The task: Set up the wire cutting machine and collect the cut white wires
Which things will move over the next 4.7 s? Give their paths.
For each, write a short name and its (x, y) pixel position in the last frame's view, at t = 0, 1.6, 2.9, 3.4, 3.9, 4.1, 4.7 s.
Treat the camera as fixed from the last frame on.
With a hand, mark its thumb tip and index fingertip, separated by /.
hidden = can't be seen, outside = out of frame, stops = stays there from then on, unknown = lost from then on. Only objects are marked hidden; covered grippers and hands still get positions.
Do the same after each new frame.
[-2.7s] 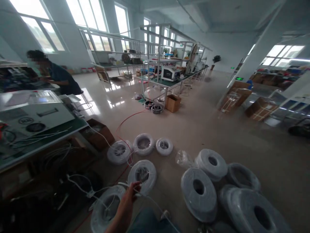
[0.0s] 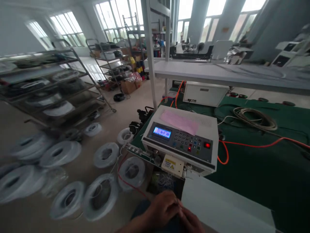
cut white wire: (179, 205) (191, 181) (157, 184) (158, 193) (153, 189) (153, 190) (148, 191)
left hand: (179, 209)/(181, 211) (172, 140)/(172, 141) (160, 171)/(161, 163) (158, 167)/(160, 166) (149, 166)/(150, 171) (145, 169)/(145, 178) (142, 170)/(142, 180)
right hand: (179, 212)/(173, 217) (189, 187)/(184, 189) unknown

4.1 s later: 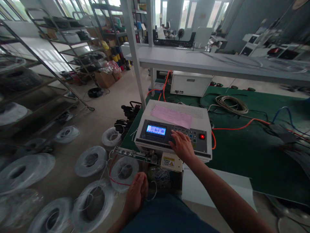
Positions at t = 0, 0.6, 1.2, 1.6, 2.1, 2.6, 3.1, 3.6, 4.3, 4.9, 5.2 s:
left hand: (143, 174)/(144, 182) (140, 176)/(141, 184) (147, 170)/(150, 178) stops
right hand: (171, 142)/(171, 136) (191, 149)/(192, 144) (194, 153)/(194, 148) (194, 153)/(194, 148) (187, 153)/(187, 148) (175, 141)/(173, 137) (180, 140)/(179, 137) (179, 142)/(177, 139) (183, 144)/(181, 141) (172, 137)/(170, 133) (187, 149)/(187, 143)

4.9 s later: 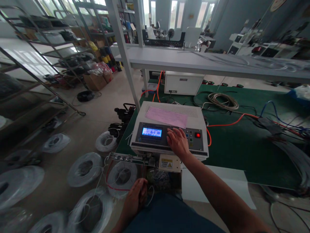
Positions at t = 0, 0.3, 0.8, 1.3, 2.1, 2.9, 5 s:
cut white wire: (153, 195) (152, 196) (154, 195) (152, 196) (153, 197) (154, 197) (157, 204)
left hand: (143, 179)/(147, 185) (145, 181)/(148, 184) (148, 179)/(151, 183) (146, 180)/(150, 185) (145, 182)/(150, 184) (144, 180)/(149, 184) (146, 188)/(149, 189)
right hand: (168, 138)/(166, 135) (184, 149)/(184, 143) (189, 151)/(188, 145) (190, 152)/(190, 147) (190, 151)/(190, 146) (190, 151)/(190, 146) (184, 177)/(182, 177)

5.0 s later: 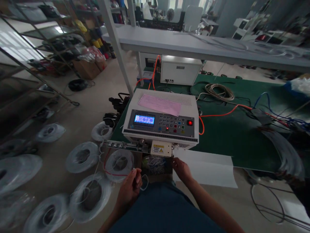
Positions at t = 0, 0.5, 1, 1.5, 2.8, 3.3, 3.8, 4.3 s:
cut white wire: (147, 184) (164, 188) (165, 193) (165, 193) (166, 196) (164, 194) (167, 192) (170, 190)
cut white wire: hidden (180, 150) (181, 149) (181, 151) (210, 164) (215, 166) (216, 165) (196, 164)
left hand: (137, 170)/(140, 172) (148, 176)/(152, 175) (149, 178)/(152, 177) (150, 178)/(153, 178) (151, 180)/(155, 179) (151, 179)/(155, 179) (154, 176)/(157, 176) (160, 175)/(163, 175)
right hand: (175, 163)/(173, 162) (181, 155)/(179, 152) (180, 155)/(178, 151) (179, 154)/(177, 150) (179, 153)/(178, 154) (178, 153)/(177, 154) (183, 154)/(182, 154) (196, 165)/(197, 168)

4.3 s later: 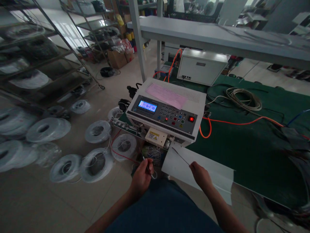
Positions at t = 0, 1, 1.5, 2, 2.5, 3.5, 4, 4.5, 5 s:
cut white wire: (153, 176) (148, 171) (146, 173) (150, 174) (147, 176) (153, 176) (155, 173) (152, 171) (145, 174)
cut white wire: hidden (174, 146) (174, 150) (195, 160) (203, 168) (206, 176) (189, 169) (157, 169) hidden
left hand: (148, 160)/(151, 162) (140, 156)/(145, 158) (139, 157)/(143, 159) (141, 158)/(145, 160) (141, 159)/(145, 161) (147, 159)/(151, 160) (154, 160)/(159, 160) (152, 160)/(157, 161) (141, 158)/(144, 160)
right hand: (190, 166)/(190, 170) (173, 147)/(171, 145) (174, 151)/(172, 149) (175, 150)/(175, 150) (176, 150)/(175, 150) (183, 153)/(182, 155) (191, 175)/(192, 181) (161, 173)/(160, 178) (177, 149)/(175, 146)

